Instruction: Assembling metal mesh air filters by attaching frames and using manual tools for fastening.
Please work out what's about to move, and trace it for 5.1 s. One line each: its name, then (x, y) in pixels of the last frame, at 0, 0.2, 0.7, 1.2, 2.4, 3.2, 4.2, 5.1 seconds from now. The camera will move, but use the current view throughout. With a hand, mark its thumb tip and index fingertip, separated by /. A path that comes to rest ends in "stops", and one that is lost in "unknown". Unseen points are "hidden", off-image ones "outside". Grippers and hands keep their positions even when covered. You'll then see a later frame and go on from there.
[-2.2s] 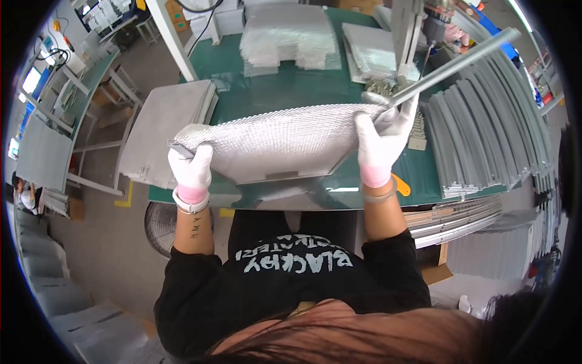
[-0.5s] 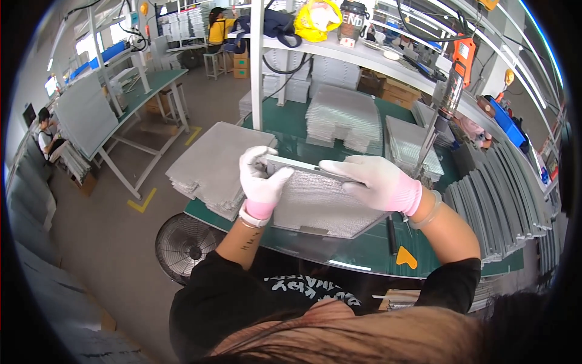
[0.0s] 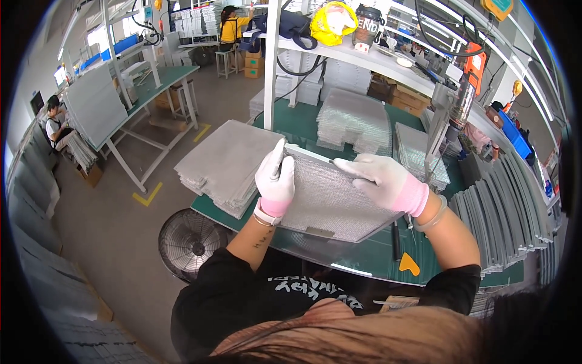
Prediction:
metal-framed mesh filter: (327, 198) (329, 198) (329, 199) (328, 199) (328, 184) (335, 181) (336, 186) (347, 173)
small black-handled mallet: (396, 237) (396, 237) (396, 237) (396, 237) (394, 227) (426, 222) (386, 232) (386, 230)
left hand: (289, 159)/(284, 141) (288, 156)/(284, 138) (289, 156)/(285, 139) (284, 158)/(281, 144) (388, 208)/(395, 209) (399, 210)/(391, 201) (392, 217)/(388, 205) (387, 219)/(383, 210)
right hand: (360, 183)/(335, 160) (360, 181)/(335, 157) (360, 181)/(336, 160) (352, 179)/(338, 160) (395, 239)/(400, 228) (427, 265)/(439, 236) (369, 252)/(376, 238) (368, 247)/(380, 235)

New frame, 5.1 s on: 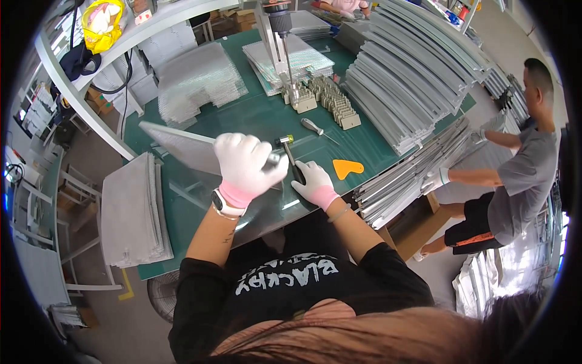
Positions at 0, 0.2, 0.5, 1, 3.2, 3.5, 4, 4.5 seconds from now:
metal-framed mesh filter: (200, 153) (203, 152) (206, 152) (216, 142) (208, 149) (233, 213) (249, 223) (259, 238)
small black-handled mallet: (293, 162) (291, 178) stops
orange power screwdriver with grey feeder: (276, 5) (276, 5) outside outside (278, 35) (267, 53) (264, 68) (267, 70)
left hand: (278, 159)/(265, 157) (283, 177)/(263, 179) (285, 167)/(271, 163) (302, 139)/(302, 130) (287, 174)/(273, 170) (246, 281)/(238, 274) (211, 194)/(200, 193) (237, 212)/(223, 211)
right hand: (296, 181)/(299, 161) (323, 131)/(325, 124) outside outside outside (269, 2)/(251, 4) (261, 31)/(244, 27) (282, 12)/(252, 19)

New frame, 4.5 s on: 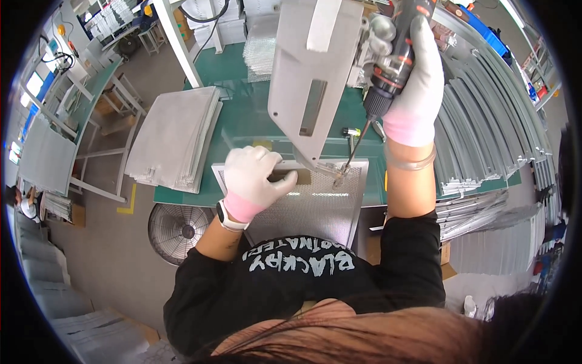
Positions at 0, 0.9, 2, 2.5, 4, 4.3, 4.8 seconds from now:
metal-framed mesh filter: (300, 207) (314, 221) (321, 221) (257, 167) (286, 174) (289, 172) (286, 148)
small black-handled mallet: (351, 150) (351, 150) (351, 150) (351, 150) (285, 126) (346, 149) (342, 177)
orange power screwdriver with grey feeder: (397, 59) (352, 108) (336, 130) (424, 1) outside stops
left hand: (290, 174)/(278, 168) (309, 210)/(304, 201) (311, 214)/(311, 198) (218, 158)/(200, 150) (282, 228)/(286, 215) (253, 176)/(240, 159) (282, 98)/(277, 94)
right hand: (425, 21)/(396, 12) (387, 103)/(375, 63) (358, 134)/(340, 87) (429, 39)/(451, 14) (295, 138)/(289, 121) (336, 167)/(349, 147) (340, 203)/(349, 179)

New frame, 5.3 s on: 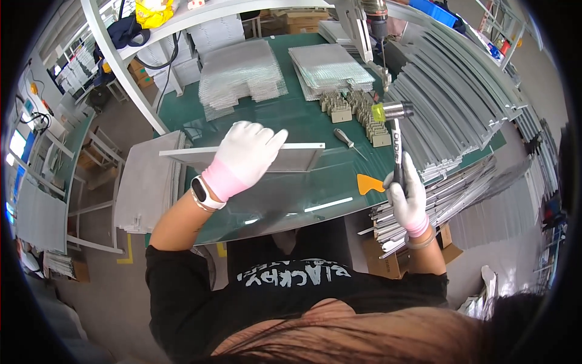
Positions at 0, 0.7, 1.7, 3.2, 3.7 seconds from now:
metal-framed mesh filter: (264, 158) (242, 141) (258, 181) hidden hidden
small black-handled mallet: (397, 153) (365, 150) (347, 182) (335, 170) (335, 170)
dull grey notched mesh sheet: (147, 180) (147, 180) (147, 180) (134, 155) (257, 190)
left hand: (273, 155)/(279, 142) (327, 142)/(306, 138) (160, 181)/(205, 199) (126, 205)/(124, 195) (280, 241)/(274, 224)
right hand: (393, 186)/(402, 152) (391, 178)/(382, 150) (346, 175)/(350, 151) (486, 149)/(491, 137) (280, 184)/(279, 165)

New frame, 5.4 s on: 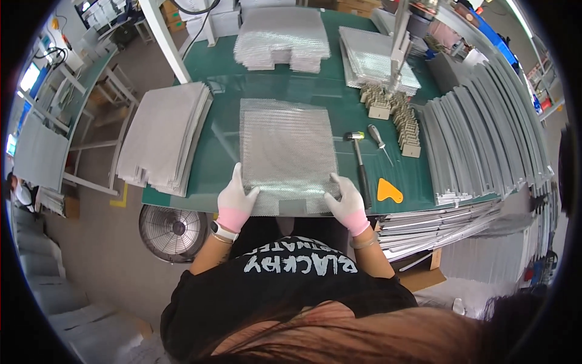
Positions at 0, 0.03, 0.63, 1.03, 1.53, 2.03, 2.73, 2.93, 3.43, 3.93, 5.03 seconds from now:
dull grey notched mesh sheet: (287, 157) (287, 157) (289, 161) (289, 161) (290, 161) (295, 147) (295, 147) (295, 147) hidden hidden hidden
shiny notched mesh sheet: (376, 56) (376, 56) (376, 56) (376, 56) (376, 56) (372, 54) (365, 36) (290, 78) (297, 137) (292, 147) (294, 160)
left hand: (257, 189)/(237, 164) (258, 189)/(238, 164) (262, 192)/(240, 167) (262, 193)/(240, 168) (262, 191)/(245, 164) (261, 175)/(256, 152) (265, 169)/(257, 147) (284, 165)/(283, 143) (268, 167)/(250, 138) (270, 173)/(255, 146) (277, 225)/(275, 214)
right hand: (329, 196)/(333, 175) (328, 194)/(334, 174) (330, 193)/(336, 173) (329, 196)/(336, 175) (333, 189)/(337, 174) (362, 75)/(378, 71) (368, 100)/(391, 86) (305, 180)/(332, 145) (333, 178)/(352, 150) (326, 179)/(337, 160) (408, 160)/(423, 152)

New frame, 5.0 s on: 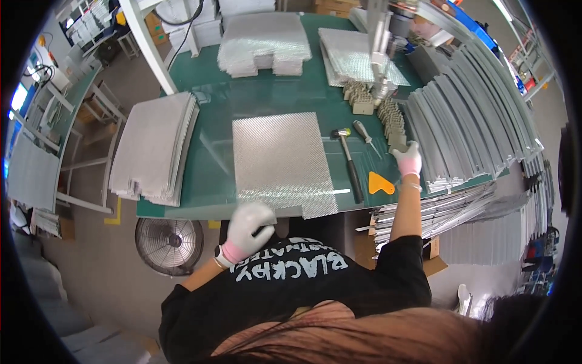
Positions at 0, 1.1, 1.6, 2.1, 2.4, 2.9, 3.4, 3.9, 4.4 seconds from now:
shiny notched mesh sheet: (282, 161) (279, 170) (278, 169) (278, 170) (276, 172) (277, 172) (278, 165) (356, 104) (358, 115)
small beige plastic latch: (398, 146) (296, 242) (289, 249) (358, 172) stops
left hand: (272, 227)/(269, 216) (249, 231)/(252, 226) (238, 221)/(243, 225) (244, 222)/(239, 225) (244, 220)/(234, 229) (244, 220)/(233, 230) (241, 220)/(234, 227) (239, 218)/(230, 226) (250, 213)/(231, 190)
right hand: (395, 150)/(409, 141) (297, 239)/(294, 233) (296, 245)/(290, 231) (351, 178)/(357, 165) (317, 209)/(328, 187) (323, 201)/(331, 182) (332, 196)/(338, 176) (386, 162)/(393, 153) (343, 192)/(351, 174)

